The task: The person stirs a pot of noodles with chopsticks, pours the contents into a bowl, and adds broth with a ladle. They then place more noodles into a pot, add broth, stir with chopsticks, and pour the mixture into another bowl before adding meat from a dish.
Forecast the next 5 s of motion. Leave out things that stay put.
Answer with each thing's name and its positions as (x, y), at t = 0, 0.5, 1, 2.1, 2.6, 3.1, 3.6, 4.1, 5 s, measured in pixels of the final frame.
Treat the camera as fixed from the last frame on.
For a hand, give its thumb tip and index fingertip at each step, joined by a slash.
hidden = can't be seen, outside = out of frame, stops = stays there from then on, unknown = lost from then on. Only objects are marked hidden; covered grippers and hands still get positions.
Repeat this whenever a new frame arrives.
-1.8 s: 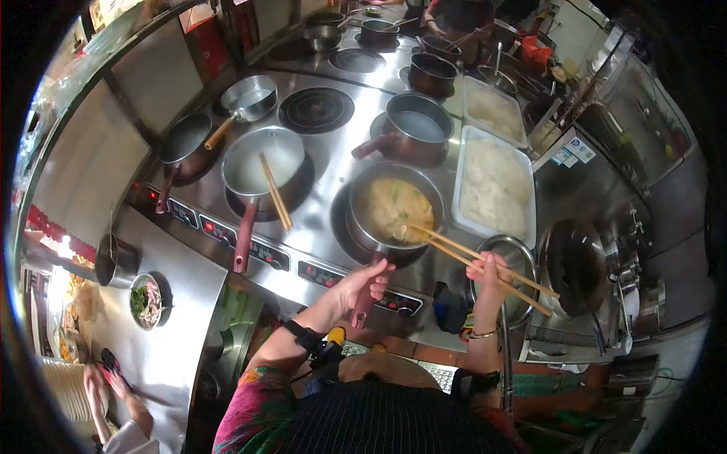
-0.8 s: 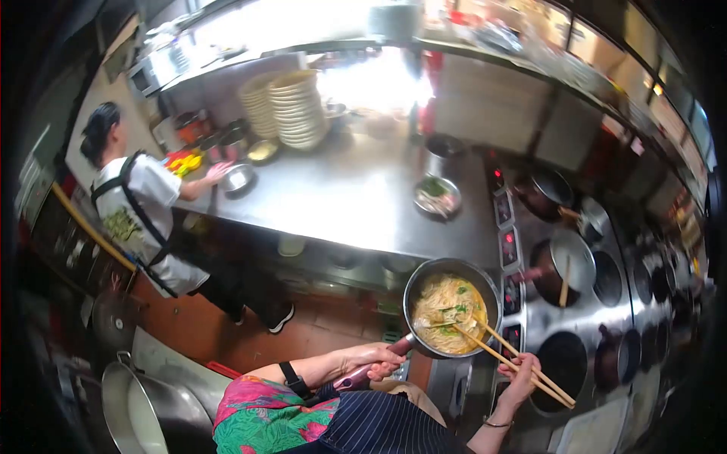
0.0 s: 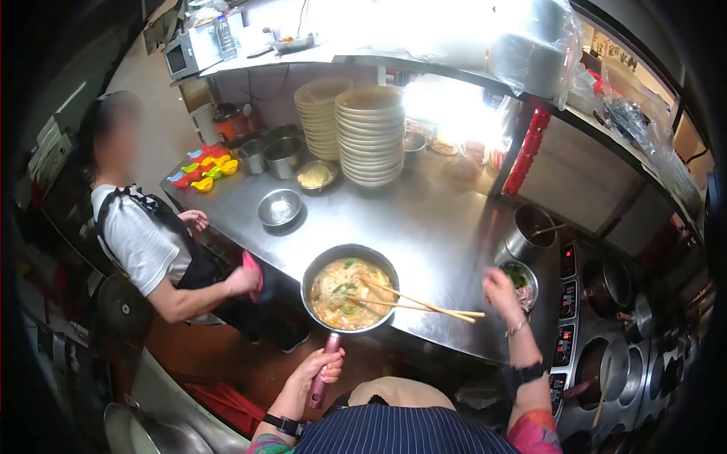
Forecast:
maroon saucepan: (350, 289) (333, 265) (333, 247) (337, 257) (334, 255) (333, 257) (332, 244) (365, 218) (423, 191)
pair of long wooden chopsticks: (418, 304) (398, 278) (395, 268) (396, 293) (394, 258) (404, 271) (398, 279) (466, 253) (497, 280)
cream noodle bowl: (369, 102) (369, 102) (375, 97) (445, 240) stops
left hand: (338, 355)/(341, 354) (327, 328)/(333, 328) (318, 308)/(324, 308) (305, 309)/(314, 313) (308, 309)/(316, 311) (310, 313)/(316, 314) (314, 312)/(316, 310) (347, 287)/(350, 285) (403, 257)/(397, 255)
right hand: (484, 282)/(483, 275) (386, 118)/(385, 101) (382, 100)/(389, 102) (406, 303)/(418, 271) (382, 250)/(377, 250) (402, 261)/(398, 262) (414, 270)/(401, 274) (485, 247)/(471, 248) (497, 265)/(488, 264)

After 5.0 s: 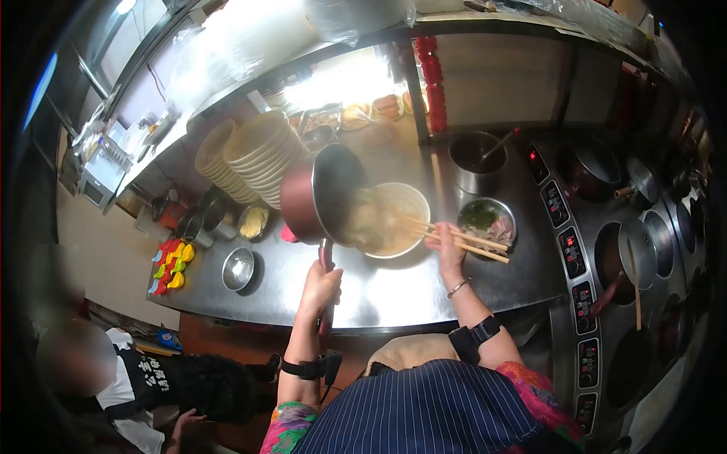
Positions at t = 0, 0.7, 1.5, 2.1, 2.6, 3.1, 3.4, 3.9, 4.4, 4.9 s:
maroon saucepan: (326, 196) (320, 196) (335, 192) (343, 188) (306, 224) (394, 235) (538, 285) (619, 442) hidden (624, 448)
pair of long wooden chopsticks: (454, 237) (440, 211) (470, 233) (474, 232) (430, 252) (407, 315) (499, 363) outside outside outside
left hand: (341, 270)/(335, 270) (331, 264)/(332, 263) (348, 264)/(348, 261) (352, 275)/(339, 264) (326, 282)/(333, 280) (350, 325)/(362, 321) (434, 355)/(447, 352) outside outside outside
right hand: (446, 223)/(437, 226) (435, 200)/(434, 204) (453, 217)/(447, 217) (456, 216)/(455, 215) (424, 249)/(420, 245) (396, 316)/(385, 300) (568, 383)/(589, 365) unknown

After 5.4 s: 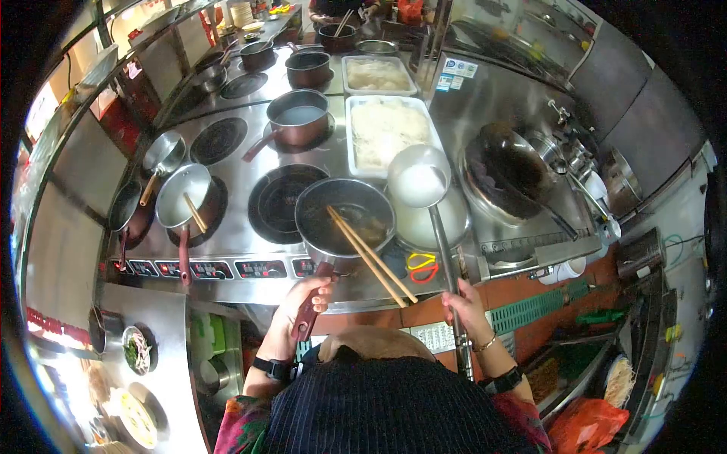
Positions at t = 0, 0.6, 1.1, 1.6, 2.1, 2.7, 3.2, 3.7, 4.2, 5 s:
maroon saucepan: (344, 220) (344, 218) (338, 224) (271, 285) (163, 367) (121, 424) (117, 444) (119, 441) (115, 432) outside
pair of long wooden chopsticks: (370, 257) (370, 252) (370, 261) (307, 320) (189, 398) (125, 432) (109, 378) (127, 376) (97, 387) (94, 401)
long steel ladle: (437, 225) (414, 215) (442, 224) (435, 247) (412, 231) stops
left hand: (327, 280)/(334, 280) (329, 278)/(336, 279) (326, 293)/(334, 290) (288, 361)/(296, 352) (202, 430)/(205, 421) outside/(159, 450) outside outside outside outside
right hand: (445, 294)/(445, 291) (425, 299)/(430, 273) (448, 292)/(449, 288) (435, 265)/(427, 275) (308, 339)/(307, 326) (132, 429)/(129, 430) (104, 369)/(107, 373) (121, 357)/(126, 365) (91, 384)/(98, 388) (90, 402)/(94, 402)

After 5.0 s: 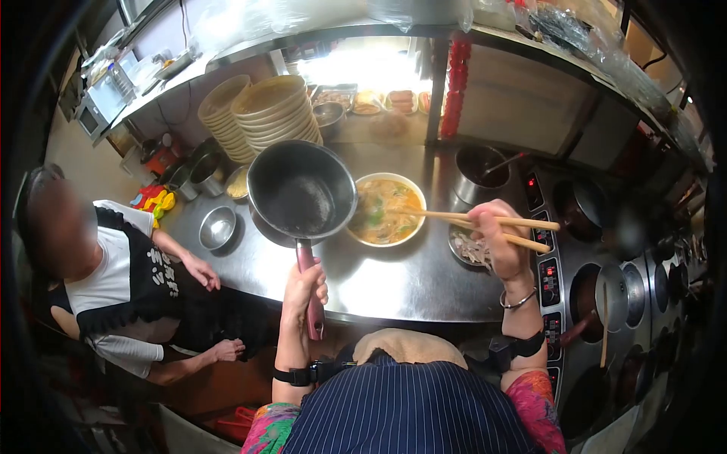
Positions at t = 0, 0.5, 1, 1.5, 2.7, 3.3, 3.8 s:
maroon saucepan: (301, 191) (330, 202) (482, 254) (633, 287) (648, 305) (644, 296) (644, 296)
pair of long wooden chopsticks: (475, 224) (388, 294) (494, 370) (620, 368) (671, 316) stops
left hand: (320, 266)/(319, 260) (315, 298)/(323, 289) (402, 341)/(415, 337) (595, 350)/(594, 355) (652, 330)/(650, 334) (664, 323)/(656, 326) (657, 324)/(654, 316)
right hand: (478, 217)/(471, 219) (393, 320)/(388, 308) (472, 385)/(488, 367) (551, 453)/(566, 443) outside outside outside

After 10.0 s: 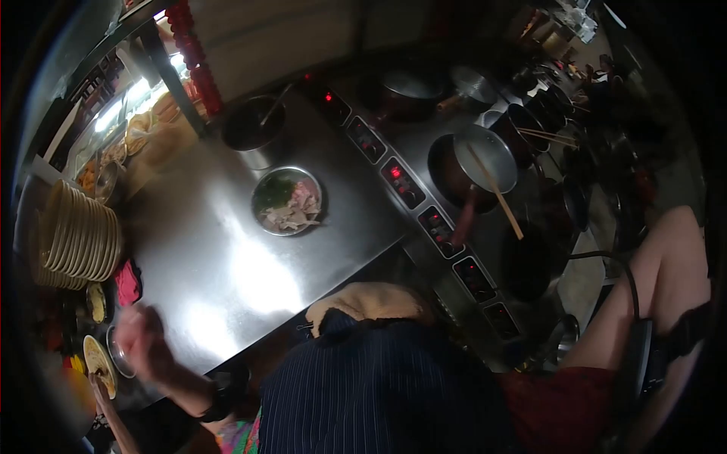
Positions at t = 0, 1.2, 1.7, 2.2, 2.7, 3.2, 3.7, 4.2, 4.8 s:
small steel dish of meat and greens: (286, 201) (305, 194) (322, 187) (375, 88) (390, 78) (375, 74) stops
pair of long wooden chopsticks: (495, 191) (495, 191) (507, 182) (563, 152) (496, 87) (461, 76) (462, 69) (473, 68) (475, 65)
left hand: (150, 336)/(151, 336) (291, 222)/(290, 222) (301, 203)/(300, 199) (356, 101)/(355, 96) (374, 89)/(373, 82) (362, 82)/(358, 76) (360, 77)/(354, 69) stops
right hand: (541, 372)/(543, 362) (483, 241)/(486, 235) (510, 193)/(507, 189) (578, 178)/(566, 176) (499, 115)/(490, 111) (460, 102)/(457, 95) (458, 95)/(456, 87) (469, 96)/(467, 87) (475, 93)/(472, 87)

